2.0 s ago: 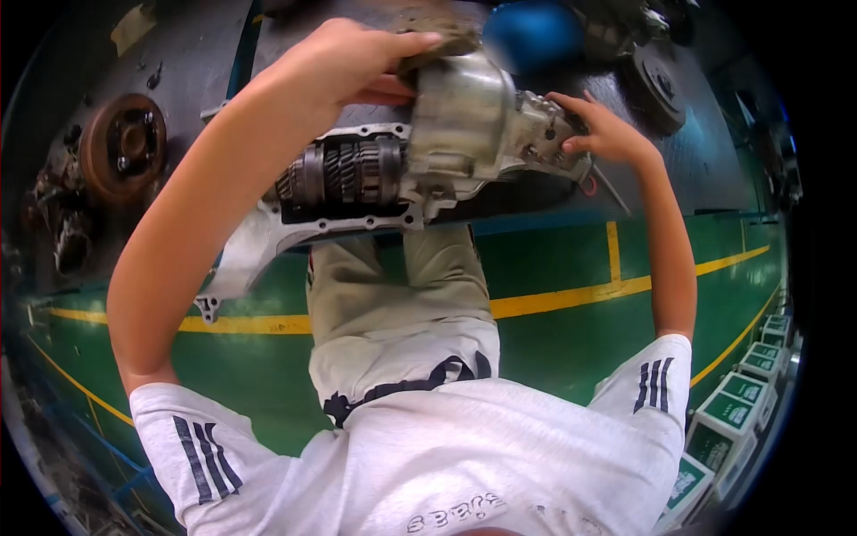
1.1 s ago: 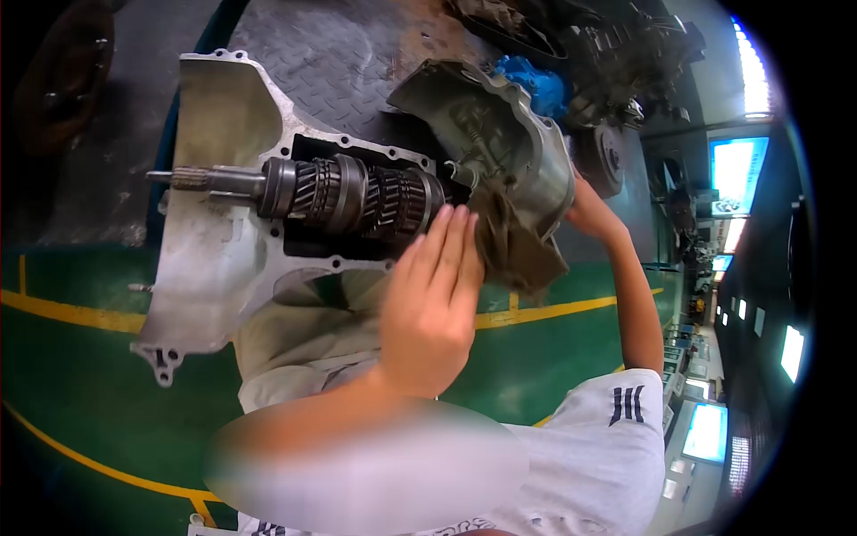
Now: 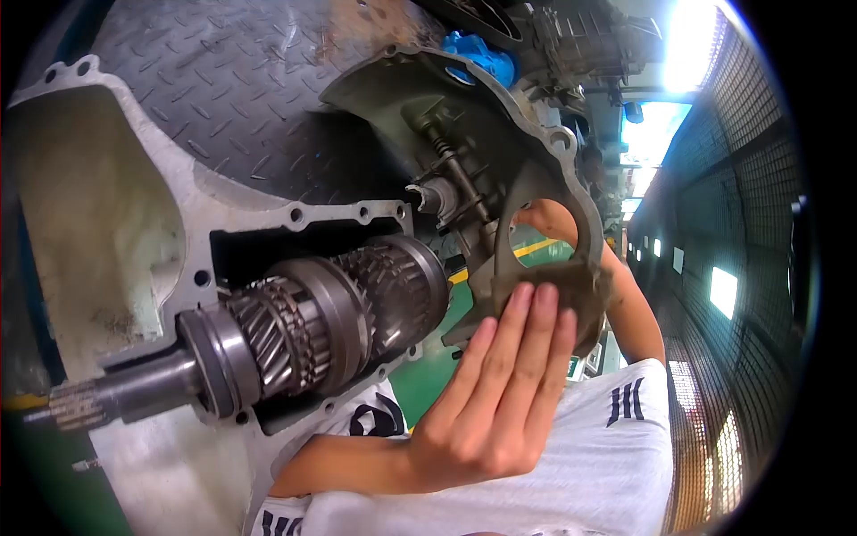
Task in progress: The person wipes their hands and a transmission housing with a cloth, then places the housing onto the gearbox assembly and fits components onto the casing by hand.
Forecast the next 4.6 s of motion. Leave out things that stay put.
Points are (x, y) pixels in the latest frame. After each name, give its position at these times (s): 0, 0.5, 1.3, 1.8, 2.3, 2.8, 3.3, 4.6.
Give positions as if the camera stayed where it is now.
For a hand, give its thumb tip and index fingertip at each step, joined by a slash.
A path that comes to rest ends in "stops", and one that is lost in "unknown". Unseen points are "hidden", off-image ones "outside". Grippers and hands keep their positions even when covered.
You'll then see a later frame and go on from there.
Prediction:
olive-brown cloth rag: (562, 297) (510, 340) (655, 258) (626, 226) (557, 115) (577, 38) hidden (554, 325)
silver transmission housing half: (489, 167) (476, 192) (476, 195) (454, 207) (456, 200) (467, 188) (484, 191) (536, 235)
left hand: (533, 354)/(547, 315) (478, 376)/(496, 347) (642, 286)/(663, 220) (652, 232)/(631, 157) (588, 109)/(544, 67) (556, 14)/outside unknown
right hand: (509, 229)/(511, 169) (509, 217)/(494, 186) (531, 236)/(527, 174) (526, 237)/(530, 173) (523, 233)/(528, 170) (525, 231)/(527, 167) (519, 223)/(519, 187) (513, 222)/(547, 193)

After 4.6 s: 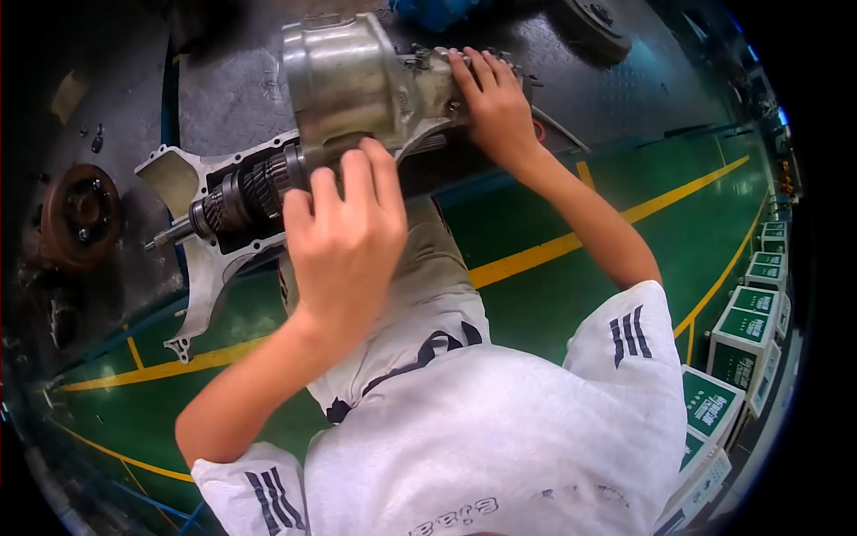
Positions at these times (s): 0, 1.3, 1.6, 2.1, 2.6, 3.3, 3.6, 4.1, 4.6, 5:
olive-brown cloth rag: (337, 153) (148, 243) (182, 71) (301, 2) outside (306, 22) outside outside (306, 4) (292, 51)
silver transmission housing half: (388, 94) (394, 16) (403, 16) (405, 15) (409, 31) (404, 6) (398, 10) (408, 12) (406, 20) (394, 36)
left hand: (353, 181)/(358, 148) (120, 279)/(117, 244) (160, 79)/(173, 67) (292, 31)/outside (282, 7)/outside (298, 55)/(301, 47) (286, 21)/(301, 7) outside (291, 56)/outside outside/(292, 12)
right hand: (480, 96)/(456, 51) (464, 61)/(456, 28) (480, 70)/(458, 31) (470, 71)/(461, 44) (479, 82)/(460, 49) (482, 59)/(471, 32) (480, 64)/(462, 27) (460, 55)/(445, 21) (471, 68)/(445, 25) (476, 68)/(448, 24)

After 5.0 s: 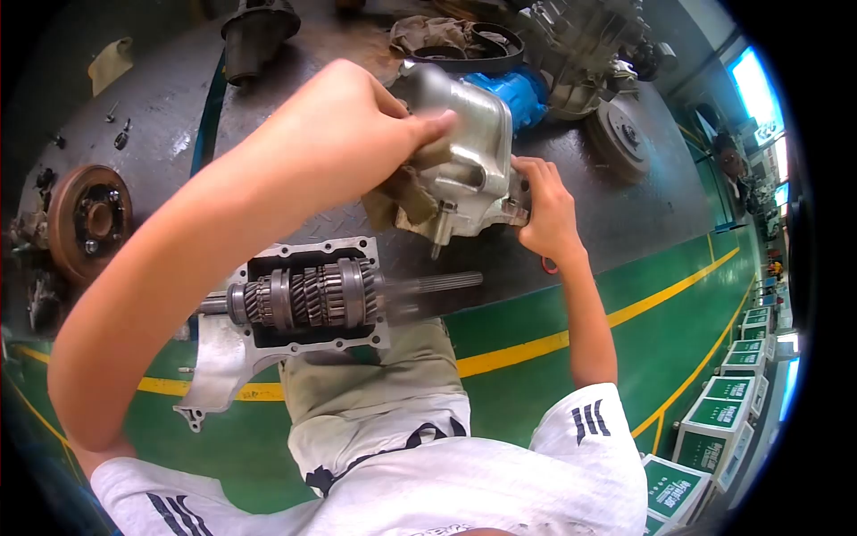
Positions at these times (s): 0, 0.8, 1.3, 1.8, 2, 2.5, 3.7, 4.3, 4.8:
olive-brown cloth rag: (404, 194) (412, 136) (433, 162) (401, 123) (421, 144) (316, 119) hidden hidden hidden
silver transmission housing half: (462, 158) (458, 139) (458, 136) (456, 137) (455, 138) (439, 208) (449, 232) (450, 234) (447, 227)
left hand: (435, 130)/(409, 144) (391, 85)/(389, 119) (435, 139)/(424, 136) (395, 112)/(399, 125) (436, 133)/(425, 149) (312, 105)/(307, 128) (379, 138)/(372, 171) (382, 142)/(372, 163) (356, 143)/(370, 149)

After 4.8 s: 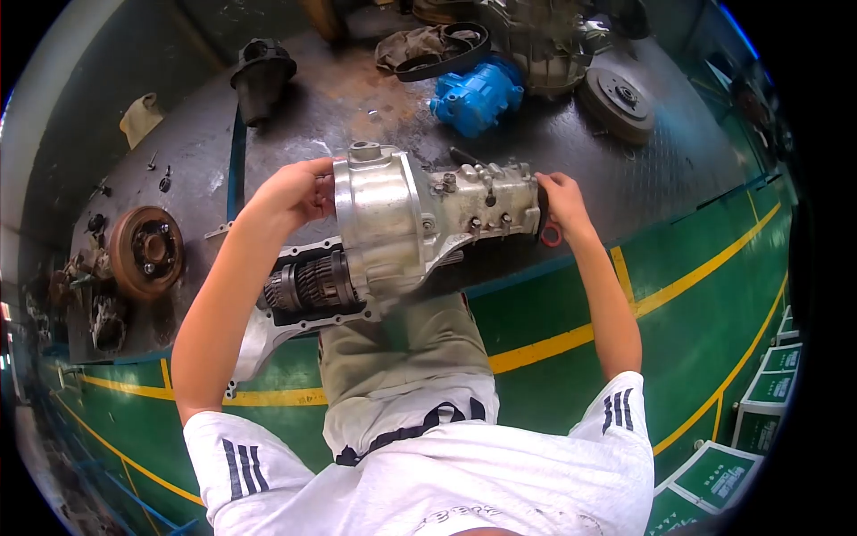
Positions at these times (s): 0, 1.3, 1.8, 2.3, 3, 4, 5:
silver transmission housing half: (426, 214) (251, 301) (247, 299) (245, 313) (247, 314) (238, 300) (239, 285)
dark metal shift fork: (542, 204) (394, 266) (390, 264) (386, 272) (380, 271) (367, 263) (375, 261)
left hand: (329, 160)/(344, 162) (141, 268)/(156, 267) (137, 261)/(150, 257) (129, 274)/(142, 271) (132, 277)/(142, 264) (136, 269)/(152, 267) (89, 344)/(95, 331)
right hand: (538, 172)/(541, 185) (382, 241)/(397, 233) (381, 240)/(394, 233) (376, 251)/(391, 241) (371, 261)/(389, 244) (360, 244)/(378, 236) (389, 285)/(385, 266)

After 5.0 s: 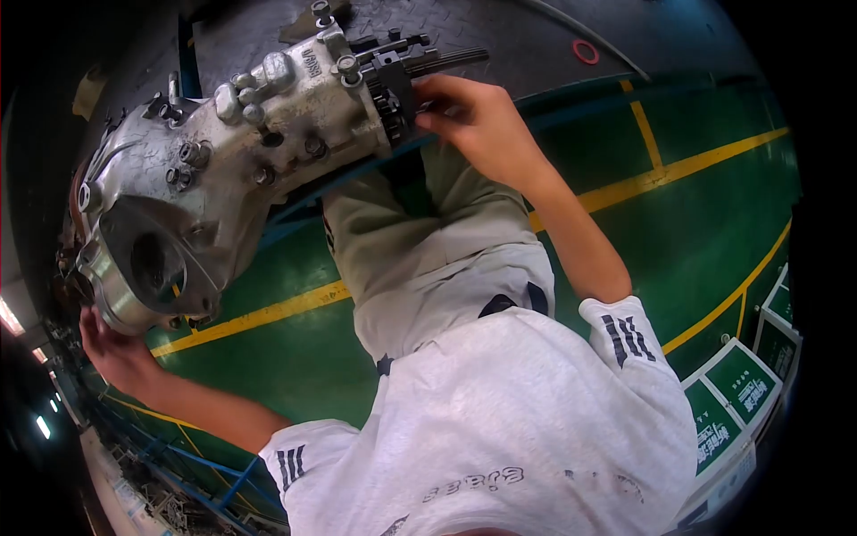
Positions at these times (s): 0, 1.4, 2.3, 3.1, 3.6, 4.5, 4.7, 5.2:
dark metal shift fork: (399, 94) (412, 96) (418, 100) (416, 100) (410, 105) (450, 102) (452, 102) (448, 88)
left hand: (86, 327)/(88, 309) (276, 389)/(302, 384) (407, 160)/(422, 136) (405, 152)/(421, 134) stops
right hand: (424, 121)/(413, 99) (432, 128)/(428, 112) (435, 129)/(428, 113) (440, 137)/(435, 116) (434, 139)/(435, 117) (471, 147)/(475, 131) (465, 149)/(467, 129) (455, 116)/(455, 96)

